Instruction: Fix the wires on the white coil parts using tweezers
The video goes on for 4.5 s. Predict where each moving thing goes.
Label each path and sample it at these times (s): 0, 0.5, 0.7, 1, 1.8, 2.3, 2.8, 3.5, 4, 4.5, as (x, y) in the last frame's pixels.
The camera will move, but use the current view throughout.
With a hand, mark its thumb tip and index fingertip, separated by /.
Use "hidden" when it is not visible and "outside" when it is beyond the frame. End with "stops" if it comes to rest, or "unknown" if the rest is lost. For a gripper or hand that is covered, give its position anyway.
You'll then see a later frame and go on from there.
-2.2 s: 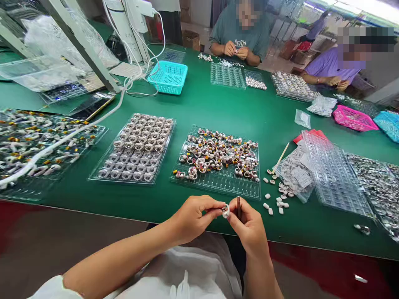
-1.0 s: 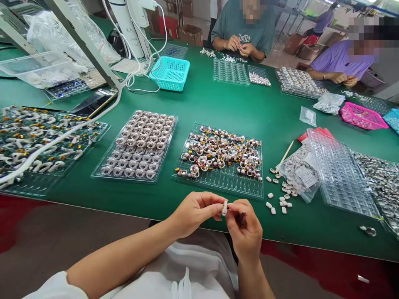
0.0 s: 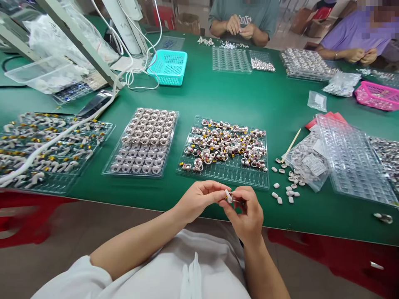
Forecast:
dark metal tweezers: (240, 203) (239, 212) (239, 211) (238, 208) (239, 206) (242, 202) (240, 203) (241, 203) (244, 201) (245, 203)
white coil part with wires: (229, 197) (223, 198) (223, 198) (222, 199) (224, 200) (226, 203) (224, 206) (226, 205) (227, 201) (224, 198)
left hand: (227, 193)/(230, 192) (229, 197)/(228, 194) (226, 199)/(227, 194) (221, 200)/(227, 196) (225, 199)/(230, 195) (223, 200)/(232, 196) (221, 203)/(233, 201) (225, 204)/(234, 200) (226, 200)/(232, 195) (220, 197)/(228, 194)
right hand: (223, 202)/(232, 198) (230, 204)/(228, 197) (230, 203)/(228, 197) (225, 205)/(227, 197) (227, 203)/(228, 197) (229, 201)/(229, 202) (228, 204)/(229, 205) (229, 203)/(229, 203) (231, 199)/(229, 201) (230, 204)/(231, 196)

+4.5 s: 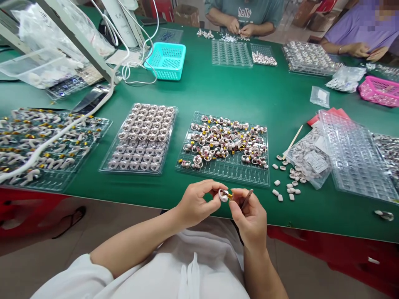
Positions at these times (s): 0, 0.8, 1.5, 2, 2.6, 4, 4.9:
dark metal tweezers: (246, 200) (242, 199) (245, 197) (244, 196) (243, 201) (244, 209) (242, 215)
white coil part with wires: (224, 195) (224, 198) (227, 198) (229, 200) (226, 201) (229, 203) (230, 205)
left hand: (220, 194)/(228, 191) (223, 196)/(229, 194) (222, 194)/(232, 192) (224, 197)/(232, 195) (227, 200)/(231, 198) (230, 204)/(229, 200) (231, 206)/(232, 200)
right hand: (230, 202)/(230, 193) (227, 201)/(226, 202) (230, 198)/(229, 199) (229, 200)/(230, 201) (229, 200)/(229, 200) (230, 206)/(231, 201) (233, 208)/(231, 208)

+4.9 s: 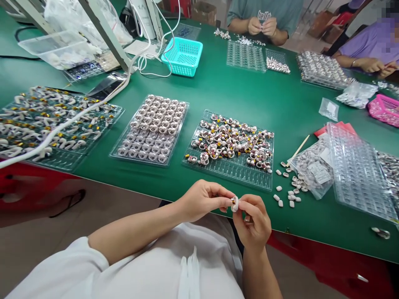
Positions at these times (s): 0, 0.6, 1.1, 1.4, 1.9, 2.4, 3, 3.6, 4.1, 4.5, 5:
dark metal tweezers: (245, 215) (246, 210) (248, 201) (246, 200) (244, 203) (244, 210) (237, 218) (311, 221) (303, 196) (257, 210) (245, 201)
white coil part with wires: (234, 203) (234, 202) (231, 201) (229, 201) (230, 202) (225, 192) (227, 191) (225, 191) (224, 191) (229, 186) (227, 194)
small white plastic cap: hidden hidden hidden hidden hidden hidden hidden hidden hidden (245, 201) (233, 197)
left hand: (236, 205)/(237, 199) (233, 203)/(235, 197) (230, 199)/(232, 195) (229, 199)/(232, 199) (229, 202)/(231, 200) (227, 192)/(226, 193) (231, 189)/(227, 188) (228, 192)/(227, 191) (230, 192)/(227, 193) (235, 188)/(229, 183) (227, 192)/(228, 186)
right hand: (236, 208)/(235, 206) (236, 205)/(235, 204) (234, 200)/(235, 204) (232, 200)/(228, 198) (231, 201)/(228, 200) (235, 207)/(234, 193) (229, 208)/(229, 194) (299, 211)/(296, 205) (299, 192)/(294, 190) (250, 208)/(246, 202) (229, 203)/(234, 199)

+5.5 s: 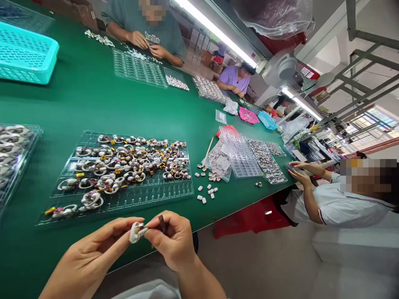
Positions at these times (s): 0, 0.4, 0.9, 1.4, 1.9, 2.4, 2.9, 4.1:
dark metal tweezers: (163, 225) (167, 222) (164, 223) (164, 224) (165, 226) (164, 222) (165, 223) (148, 246)
white coil part with wires: (136, 233) (140, 232) (137, 233) (138, 233) (139, 233) (139, 235) (145, 234) (131, 253)
left hand: (138, 231)/(141, 224) (141, 229)/(146, 223) (137, 230)/(145, 221) (136, 232)/(145, 220) (137, 232)/(146, 219) (135, 235)/(147, 222) (135, 240)/(152, 220) (129, 253)/(137, 231)
right hand: (141, 235)/(146, 232) (150, 231)/(150, 229) (149, 230)/(147, 228) (147, 230)/(146, 230) (148, 231)/(146, 229) (147, 230)/(144, 223) (150, 232)/(145, 225) (132, 257)/(118, 250)

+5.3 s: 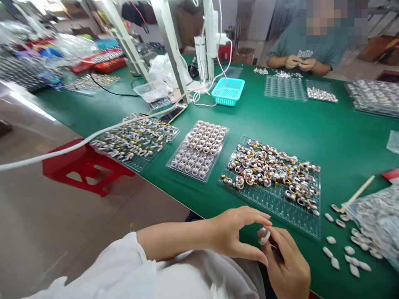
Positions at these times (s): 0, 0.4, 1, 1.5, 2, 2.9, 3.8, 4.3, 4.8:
dark metal tweezers: (276, 251) (257, 238) (271, 240) (250, 184) (280, 217) (294, 237) (310, 259) (291, 254) (288, 247)
white coil part with wires: (264, 236) (240, 207) hidden hidden hidden hidden hidden hidden hidden
white coil part with wires: (239, 182) (239, 182) (239, 182) (240, 183) (256, 194) (278, 215) (286, 245) (275, 240) (272, 236)
white coil part with wires: hidden hidden hidden hidden (267, 208) hidden (265, 200) stops
left hand: (267, 262)/(274, 228) (236, 210)/(242, 213) (207, 159)/(211, 160) (238, 188)/(240, 181) (249, 193)/(257, 195) (273, 216)/(278, 211) (279, 238)/(288, 231) (272, 237)/(276, 233) (270, 237)/(273, 232)
right hand: (264, 242)/(260, 229) (249, 230)/(250, 212) (263, 234)/(260, 222) (250, 184)/(247, 176) (276, 216)/(272, 200) (286, 226)/(282, 217) (294, 249)/(288, 243) (280, 249)/(276, 242) (277, 242)/(272, 235)

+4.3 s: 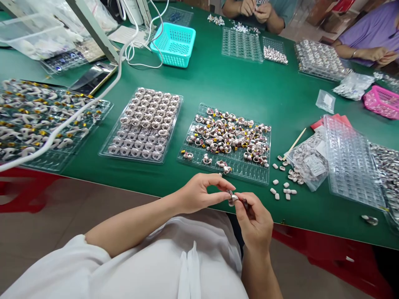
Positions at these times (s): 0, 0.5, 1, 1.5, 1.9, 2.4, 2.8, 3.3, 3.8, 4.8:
right hand: (238, 203)/(234, 198) (236, 198)/(232, 194) (233, 202)/(231, 197) (230, 199)/(232, 196) (231, 199)/(231, 194) (231, 198)/(231, 194) (231, 199)/(231, 193) (233, 200)/(232, 195) (233, 199)/(232, 195) (231, 196)/(231, 192)

